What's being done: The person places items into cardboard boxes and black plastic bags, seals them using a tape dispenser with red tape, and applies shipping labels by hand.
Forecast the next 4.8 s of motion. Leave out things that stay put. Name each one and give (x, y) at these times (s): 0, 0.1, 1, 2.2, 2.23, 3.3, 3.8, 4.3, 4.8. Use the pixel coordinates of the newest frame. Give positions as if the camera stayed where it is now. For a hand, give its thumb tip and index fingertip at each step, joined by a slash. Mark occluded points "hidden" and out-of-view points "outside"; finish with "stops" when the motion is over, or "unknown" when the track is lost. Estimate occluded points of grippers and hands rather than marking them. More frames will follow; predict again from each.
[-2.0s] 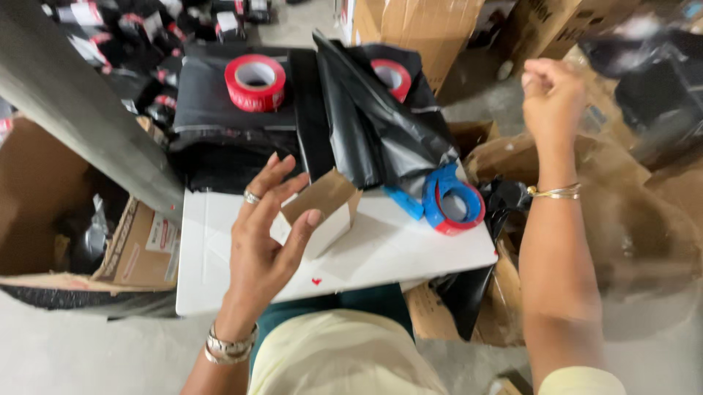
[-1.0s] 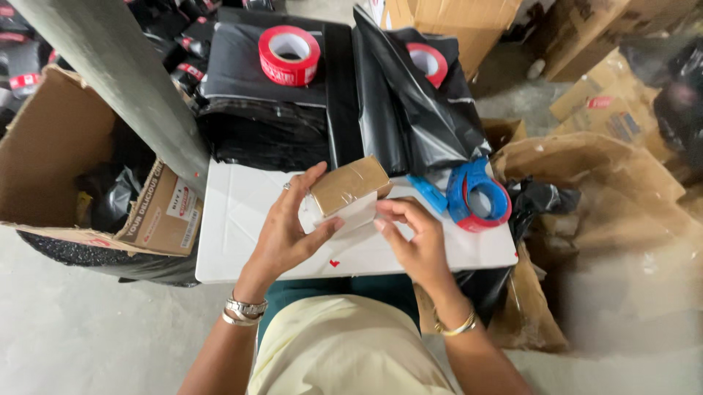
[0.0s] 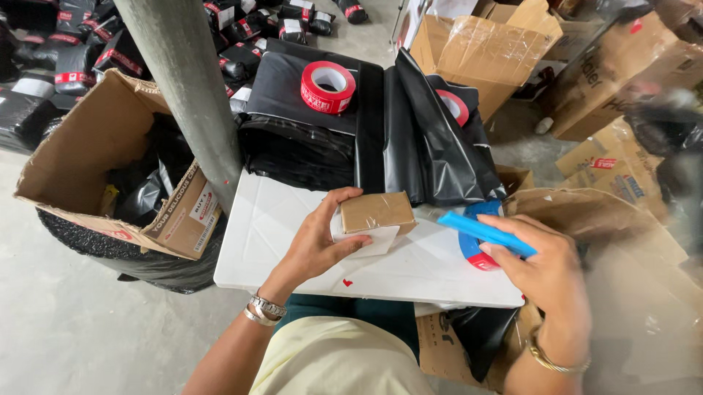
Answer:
small brown cardboard box: (376, 219) (376, 219) (373, 219) (375, 221) (374, 221) (353, 204) (356, 204) (371, 209) (371, 209)
white shipping label: (373, 242) (373, 243) (371, 245) (372, 244) (372, 244) (356, 300) (446, 262) (442, 279) (442, 281)
blue utility knife: (485, 233) (470, 233) (424, 223) (438, 204) (431, 206) (426, 228) stops
left hand: (369, 242)/(359, 190) (370, 244)/(360, 191) (369, 244)/(362, 192) (368, 241)/(360, 191) (368, 242)/(360, 192) (328, 176)/(322, 163) (342, 209)/(327, 173) (374, 264)/(382, 249) (417, 314)/(419, 261)
right hand: (486, 249)/(487, 217) (484, 244)/(480, 216) (449, 225)/(431, 211) (438, 222)/(447, 192) (434, 223)/(442, 194) (392, 321)/(376, 316) (459, 282)/(474, 263) (450, 302)/(478, 278) (460, 312)/(487, 289)

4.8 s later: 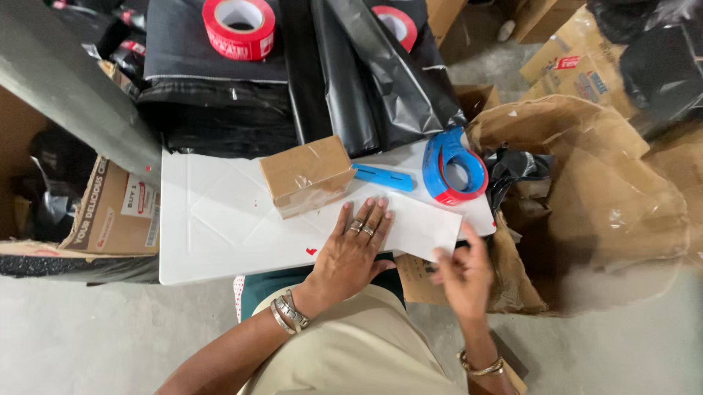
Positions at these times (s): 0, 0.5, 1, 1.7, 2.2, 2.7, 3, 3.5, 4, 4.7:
black plastic mailer bag: (497, 192) (497, 192) (497, 192) (497, 192) (528, 197) (546, 216) (580, 254) (432, 250) (356, 250) (276, 273)
left hand: (394, 268)/(387, 214) (384, 279)/(389, 251) (239, 101)/(244, 87) (281, 146)/(288, 134) (399, 262)/(410, 252) (448, 293)/(467, 275) (484, 292)/(495, 249) (392, 230)/(387, 226) (326, 244)/(317, 213) (124, 257)/(124, 259)
right hand: (439, 254)/(463, 226) (408, 208)/(408, 195) (395, 223)/(395, 213) (537, 176)/(544, 173) (579, 178)/(592, 166) (630, 214)/(638, 205) (675, 269)/(675, 268) (457, 170)/(459, 171) (405, 173)/(402, 173) (412, 228)/(411, 215)

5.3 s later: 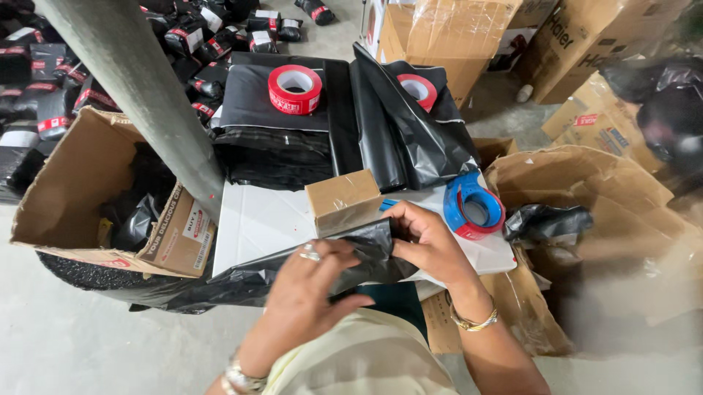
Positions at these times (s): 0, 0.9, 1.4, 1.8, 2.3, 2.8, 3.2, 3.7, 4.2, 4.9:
small brown cardboard box: (344, 201) (344, 201) (344, 201) (344, 201) (344, 201) hidden hidden hidden (355, 210) hidden
black plastic mailer bag: (330, 263) (310, 280) (377, 311) (355, 277) (366, 284) (348, 244) (357, 259) (361, 276) (362, 265) (353, 164)
left hand: (368, 301)/(353, 259) (403, 315)/(407, 284) (385, 306)/(408, 285) (335, 249)/(336, 259) (309, 252)/(312, 256) (302, 191)/(295, 193) (315, 199)/(310, 206) (316, 197)/(313, 208) (305, 230)/(293, 232) (287, 78)/(271, 80)
right hand: (385, 246)/(381, 228) (402, 251)/(388, 207) (420, 340)/(409, 244) (406, 279)/(410, 273) (463, 252)/(451, 257) (387, 182)/(393, 183) (373, 196)/(380, 203) (380, 197)/(384, 209) (457, 196)/(454, 201) (501, 89)/(507, 84)

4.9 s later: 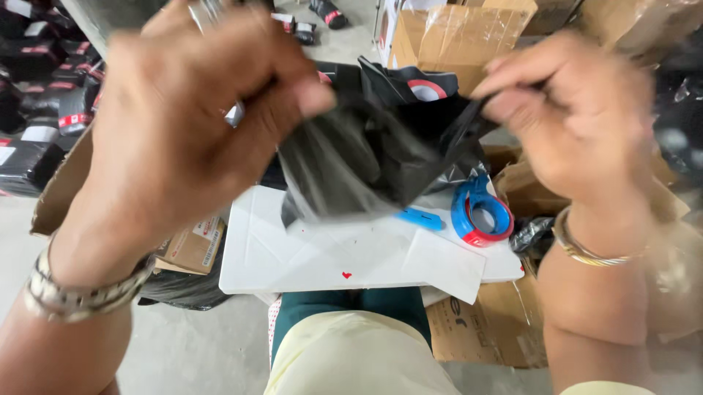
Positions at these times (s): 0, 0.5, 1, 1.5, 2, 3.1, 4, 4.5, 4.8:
black plastic mailer bag: (368, 156) (363, 214) (354, 131) (341, 206) (345, 217) (342, 214) (347, 222) (346, 224) (350, 253)
left hand: (309, 65)/(292, 67) (301, 91)/(283, 81) (288, 187)/(250, 179) (310, 289)/(298, 282) (304, 300)/(291, 278) (292, 313)/(290, 289) (293, 276)/(303, 239) (304, 273)/(333, 250) (292, 295)/(316, 272)
right hand: (519, 85)/(525, 80) (465, 96)/(468, 83) (473, 144)/(465, 142) (405, 292)/(409, 284) (409, 283)/(411, 245) (326, 315)/(331, 311) (431, 264)/(426, 224) (408, 262)/(369, 242) (414, 280)/(395, 255)

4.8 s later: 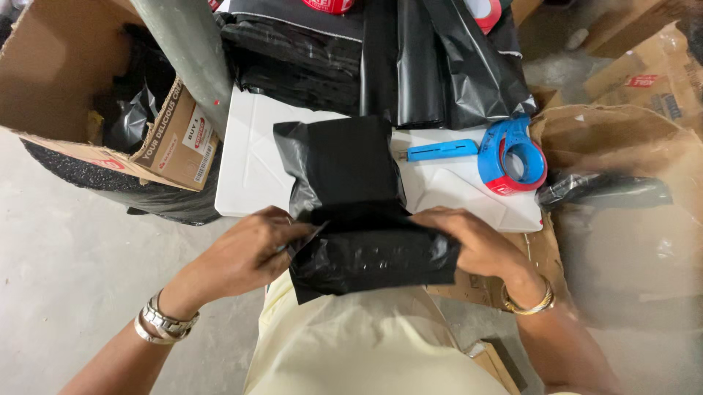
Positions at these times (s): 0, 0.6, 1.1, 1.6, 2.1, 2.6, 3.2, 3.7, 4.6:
black plastic mailer bag: (357, 208) (343, 180) (336, 176) (331, 184) (364, 186) (349, 171) (348, 138) (353, 154) (357, 166)
left hand: (287, 247)/(315, 224) (280, 156)/(275, 185) (347, 179)/(350, 146) (296, 133)/(259, 101) (308, 142)/(322, 121) (293, 112)/(293, 107) (271, 96)/(257, 95) (285, 131)/(274, 124) (333, 162)/(322, 159)
right hand: (423, 245)/(406, 215) (388, 137)/(411, 159) (334, 167)/(331, 133) (337, 177)/(343, 137) (425, 135)/(424, 111) (395, 205)/(407, 184) (441, 137)/(452, 129) (439, 137)/(451, 115) (381, 161)/(387, 138)

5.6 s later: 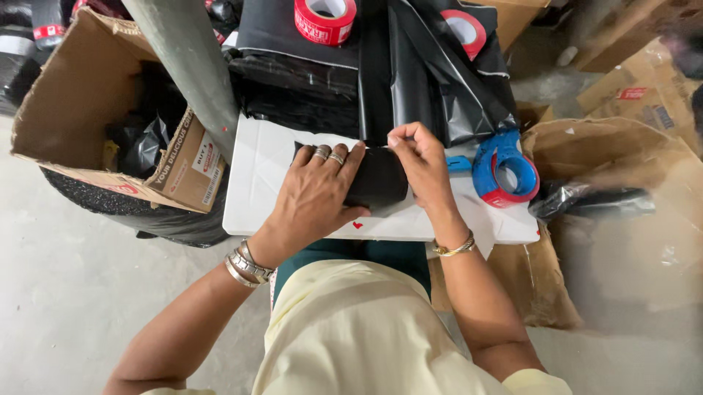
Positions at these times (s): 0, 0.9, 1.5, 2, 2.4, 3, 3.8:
black plastic mailer bag: (362, 178) (356, 181) (341, 157) (342, 158) (342, 154) (341, 154) (324, 163)
blue tape dispenser with red tape: (504, 170) (504, 170) (504, 170) (505, 156) (488, 147) (427, 115) (613, 153)
left hand: (366, 211)/(358, 142) (333, 200)/(332, 137) (343, 197)/(302, 145) (337, 199)/(282, 142) (333, 199)/(272, 144) (334, 202)/(271, 146) (478, 108)/(491, 97)
right hand: (391, 137)/(389, 137) (365, 206)/(378, 148) (379, 224)/(374, 195) (487, 182)/(509, 135) (532, 131)/(515, 112) (483, 81)/(458, 65) outside/(672, 129)

